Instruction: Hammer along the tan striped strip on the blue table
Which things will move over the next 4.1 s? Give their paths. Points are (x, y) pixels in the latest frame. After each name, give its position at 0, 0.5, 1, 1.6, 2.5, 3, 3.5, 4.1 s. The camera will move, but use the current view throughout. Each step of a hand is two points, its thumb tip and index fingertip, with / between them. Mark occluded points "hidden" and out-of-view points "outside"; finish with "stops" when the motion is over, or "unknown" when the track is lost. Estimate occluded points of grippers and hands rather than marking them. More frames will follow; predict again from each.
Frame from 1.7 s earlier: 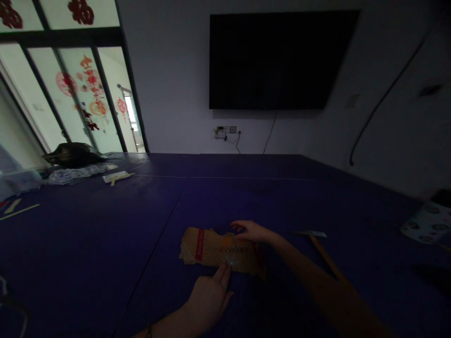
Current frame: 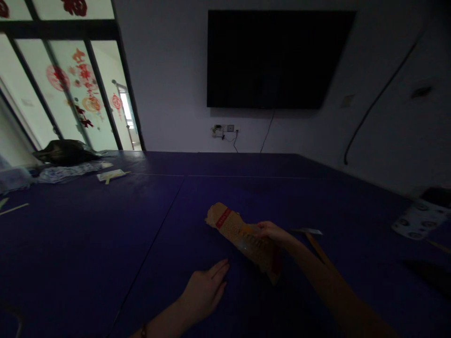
tan cardboard strip with red stripe: (245, 239) (308, 272) (316, 282) (318, 283) (319, 285) (319, 285) (312, 278) (308, 268)
hammer with wooden handle: (324, 257) (324, 257) (324, 257) (324, 257) (332, 255) (340, 263) stops
left hand: (222, 285)/(231, 268) (221, 285)/(231, 271) (257, 296)/(262, 285) (285, 266)/(292, 269) (281, 267)/(291, 270) (283, 266)/(294, 270) (282, 260)/(292, 262) (273, 237)/(288, 245)
right hand: (254, 237)/(250, 234) (318, 270)/(311, 267) (331, 290)/(327, 288) (338, 289)/(331, 289) (315, 238)/(313, 240) unknown

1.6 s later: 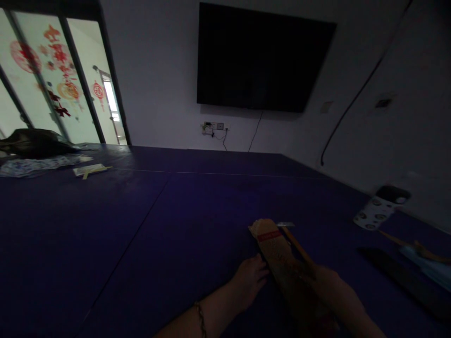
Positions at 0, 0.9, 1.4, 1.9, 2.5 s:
tan cardboard strip with red stripe: (288, 270) (288, 272) (288, 272) (284, 267) (282, 258)
hammer with wooden handle: (305, 257) (301, 245) (307, 251) stops
left hand: (260, 256)/(267, 260) (257, 257)/(267, 261) (259, 257)/(269, 260) (258, 251)/(268, 253) (253, 230)/(266, 237)
right hand: (305, 275)/(300, 275) (290, 231)/(289, 233) unknown

